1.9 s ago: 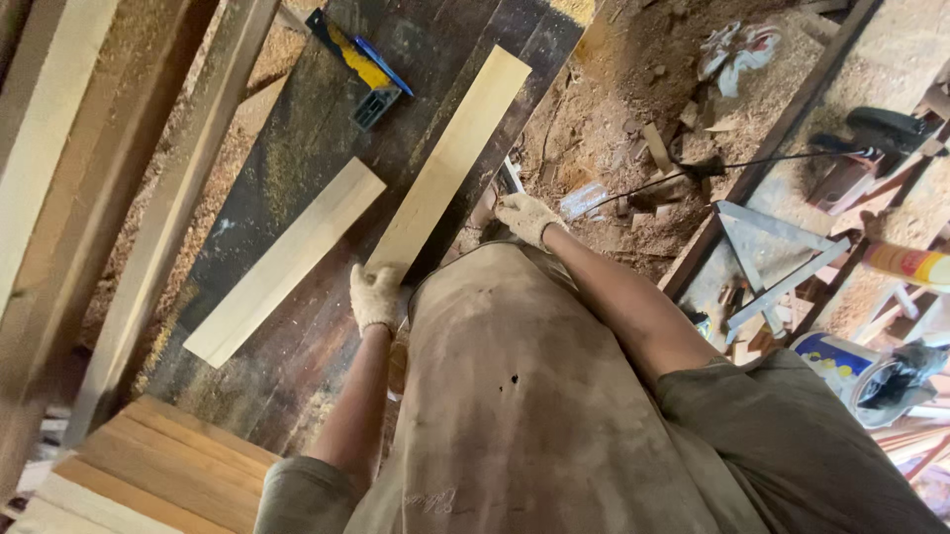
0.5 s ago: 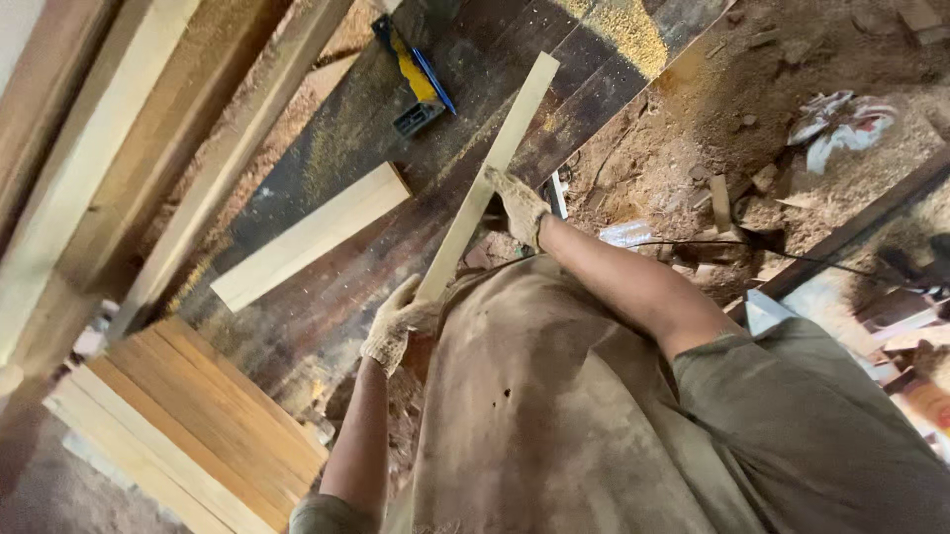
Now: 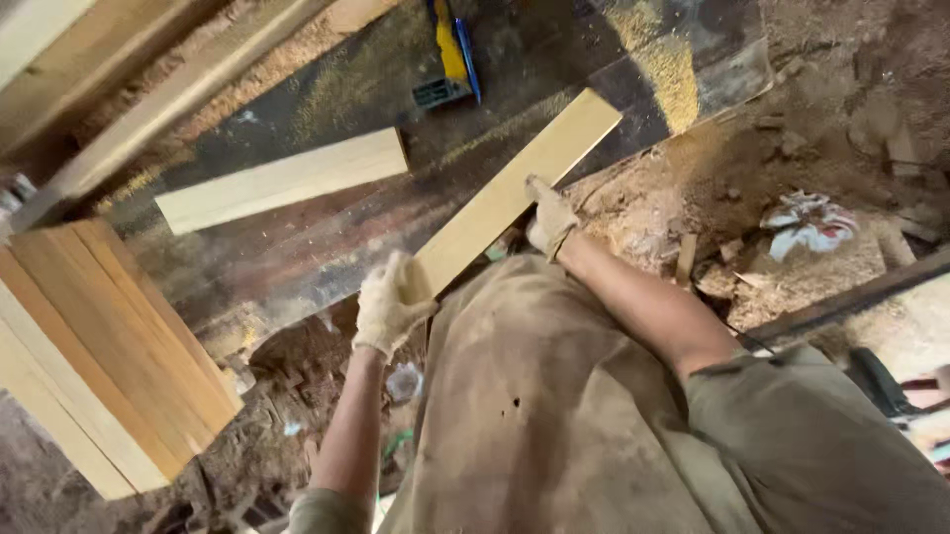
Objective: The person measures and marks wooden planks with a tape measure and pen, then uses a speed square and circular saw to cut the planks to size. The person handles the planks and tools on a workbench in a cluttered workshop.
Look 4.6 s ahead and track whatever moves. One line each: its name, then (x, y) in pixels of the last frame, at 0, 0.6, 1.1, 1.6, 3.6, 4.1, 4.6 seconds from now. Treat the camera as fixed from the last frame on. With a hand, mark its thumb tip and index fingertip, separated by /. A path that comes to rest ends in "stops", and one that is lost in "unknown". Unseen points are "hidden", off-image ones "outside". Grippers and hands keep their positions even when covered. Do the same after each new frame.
light wooden plank: (514, 191) (527, 187) (525, 197) (501, 241) (438, 240) (415, 245) (430, 228)
blue pen: (469, 59) (469, 59) (469, 59) (469, 59) (463, 250) (493, 234) (501, 210)
left hand: (431, 307)/(405, 257) (431, 272)/(415, 256) (409, 266)/(404, 249) (419, 364)/(403, 353) (307, 331)/(340, 317) (291, 304)/(304, 295) (311, 295)/(315, 285)
right hand: (528, 164)/(521, 155) (582, 173)/(540, 178) (551, 195)/(554, 213) (480, 138)/(498, 99) (452, 248)/(453, 253) (465, 237)/(472, 236) (494, 227)/(507, 233)

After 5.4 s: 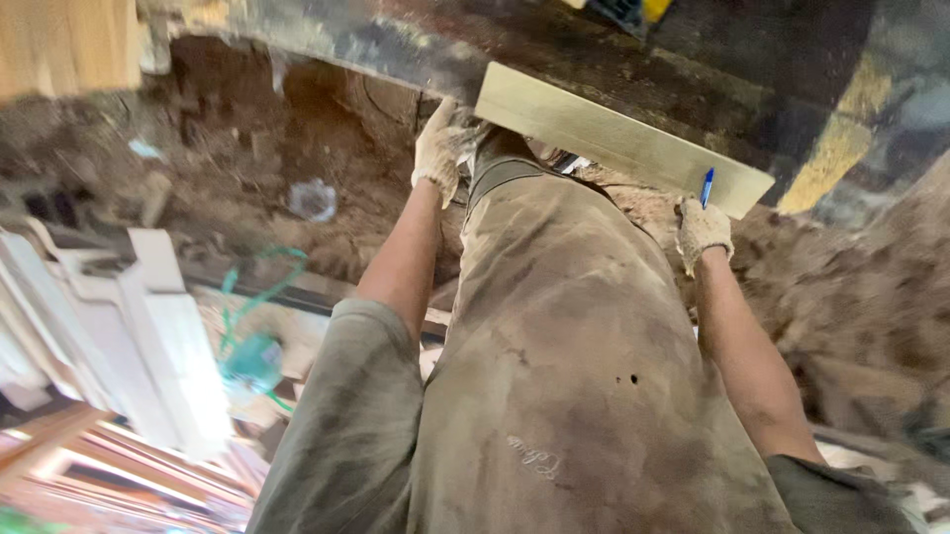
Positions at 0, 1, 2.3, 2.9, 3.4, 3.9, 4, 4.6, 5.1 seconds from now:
light wooden plank: (620, 141) (600, 110) (602, 131) (569, 105) (544, 29) (593, 44) stops
blue pen: (707, 187) (570, 109) (522, 297) (461, 333) (485, 376) (462, 394) (457, 397) (624, 253) (520, 85)
yellow tape measure: hidden hidden (470, 377) (470, 377) (470, 377) (459, 387) (452, 378) (574, 221) (521, 120)
left hand: (447, 111)/(457, 94) (432, 179)/(440, 170) (475, 156)/(498, 79) (445, 107)/(460, 148) (383, 99)/(374, 87) (456, 196)/(465, 174) (477, 215)/(485, 198) (597, 204)/(590, 211) (509, 133)/(515, 93)
right hand: (685, 197)/(679, 215) (567, 152)/(589, 88) (510, 294)/(497, 304) (458, 326)/(447, 331) (471, 377)/(465, 380) (482, 370)/(468, 372) (483, 364)/(474, 365) (596, 231)/(599, 230) (488, 141)/(525, 82)

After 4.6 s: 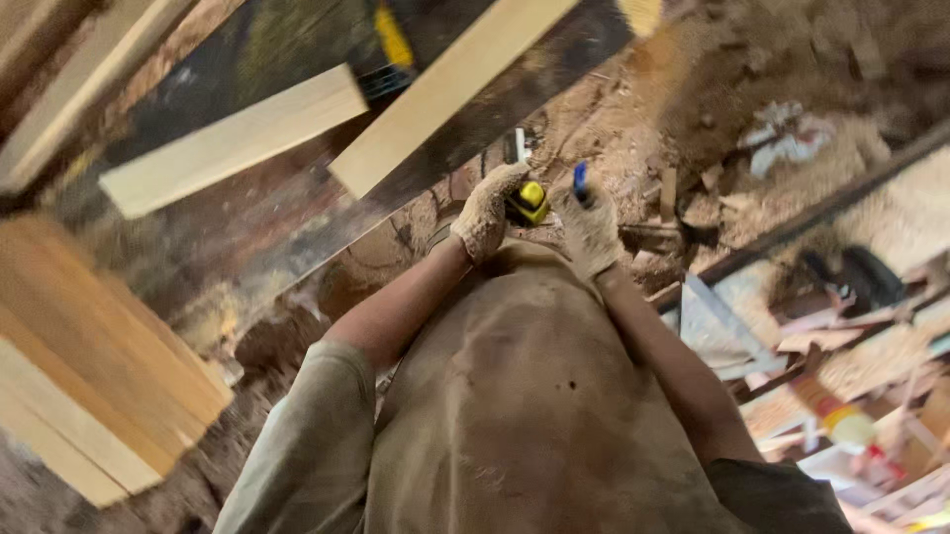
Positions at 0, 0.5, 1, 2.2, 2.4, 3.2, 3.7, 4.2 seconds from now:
light wooden plank: (457, 82) (457, 82) (438, 118) (424, 141) (426, 134) (427, 108) stops
blue pen: (580, 182) (403, 170) (380, 137) outside outside outside outside (556, 4)
yellow tape measure: (528, 202) (429, 185) (404, 128) outside outside outside outside outside
left hand: (521, 176)/(529, 184) (431, 200)/(413, 177) (317, 195)/(317, 199) (299, 180)/(288, 180) (296, 173)/(283, 172) (326, 197)/(319, 187) (310, 187)/(297, 180) (300, 185)/(289, 175)
right hand: (541, 192)/(551, 189) (417, 218)/(407, 165) (404, 151)/(388, 123) outside outside outside outside (592, 5)/outside

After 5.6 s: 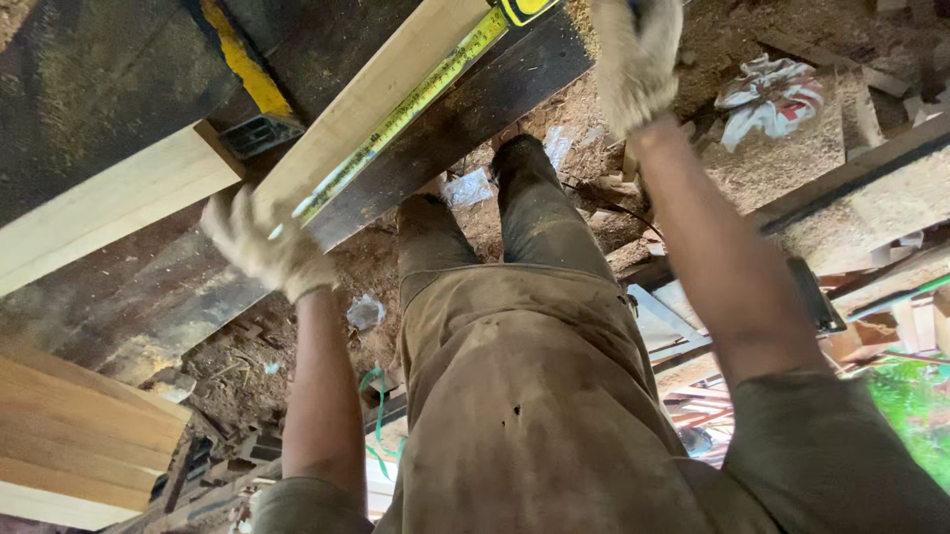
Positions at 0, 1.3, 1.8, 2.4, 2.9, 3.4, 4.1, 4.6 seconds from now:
light wooden plank: (374, 96) (364, 119) (362, 118) (375, 114) (380, 104) (387, 92) (380, 135) (294, 166)
blue pen: hidden (623, 15) (624, 9) (627, 18) (612, 34) (664, 1) (543, 73) (369, 348)
yellow tape measure: (525, 7) outside outside hidden hidden hidden (551, 43) (395, 284)
left hand: (279, 202)/(252, 184) (527, 4)/outside (527, 7)/outside (527, 5)/outside (532, 0)/outside (531, 1)/outside (421, 138)/(407, 128) (419, 206)/(419, 195)

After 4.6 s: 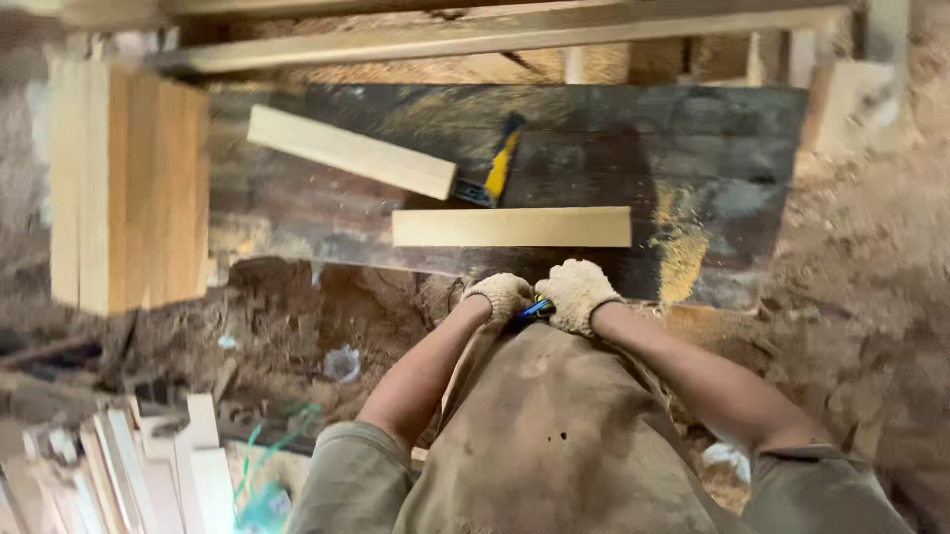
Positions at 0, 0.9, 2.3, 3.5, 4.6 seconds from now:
light wooden plank: (512, 227) (569, 248) (579, 293) (620, 308) (773, 195)
blue pen: (533, 310) (633, 167) (456, 92) stops
yellow tape measure: (543, 306) (595, 176) (424, 94) stops
grey metal triangular speed square: hidden hidden outside outside (796, 208)
left hand: (531, 307)/(531, 304) (446, 257)/(431, 241) (437, 316)/(445, 308) (548, 323)/(554, 267) (705, 220)/(707, 166)
right hand: (551, 317)/(550, 300) (610, 166)/(613, 177) (561, 421)/(561, 420) outside (759, 261)/(769, 262)

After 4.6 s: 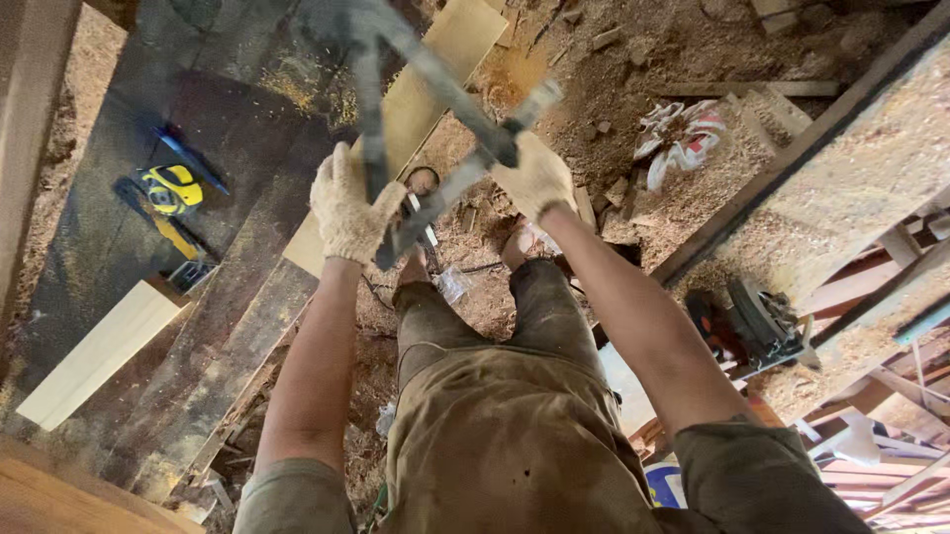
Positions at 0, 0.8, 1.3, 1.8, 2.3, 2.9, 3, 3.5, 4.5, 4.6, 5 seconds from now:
light wooden plank: (401, 126) (402, 123) (403, 127) (391, 139) (416, 138) (419, 146) (417, 137) (421, 137) (416, 155) stops
grey metal triangular speed square: (430, 126) (400, 77) (402, 82) (403, 91) (428, 101) (434, 98) (429, 91) (432, 95) (442, 145) stops
red and black circular saw: (750, 323) (750, 323) (750, 323) (750, 323) (749, 312) (764, 331) (764, 331) (725, 296) (602, 115) (606, 112) (612, 105)
left hand: (405, 189)/(333, 142) (427, 183)/(364, 118) (430, 184)/(362, 121) (422, 193)/(355, 131) (446, 194)/(383, 132) (443, 196)/(378, 133) (443, 196)/(379, 133) (445, 189)/(383, 125) (442, 190)/(382, 126) (443, 193)/(383, 127) (446, 189)/(393, 128)
right hand: (497, 170)/(510, 148) (465, 129)/(482, 103) (460, 134)/(479, 99) (522, 177)/(536, 158) (694, 313)/(706, 311) (699, 308)/(718, 310) (705, 311)/(722, 314) (731, 303)/(729, 310) (582, 160)/(583, 137) (584, 163)/(586, 137) (578, 155)/(580, 135)

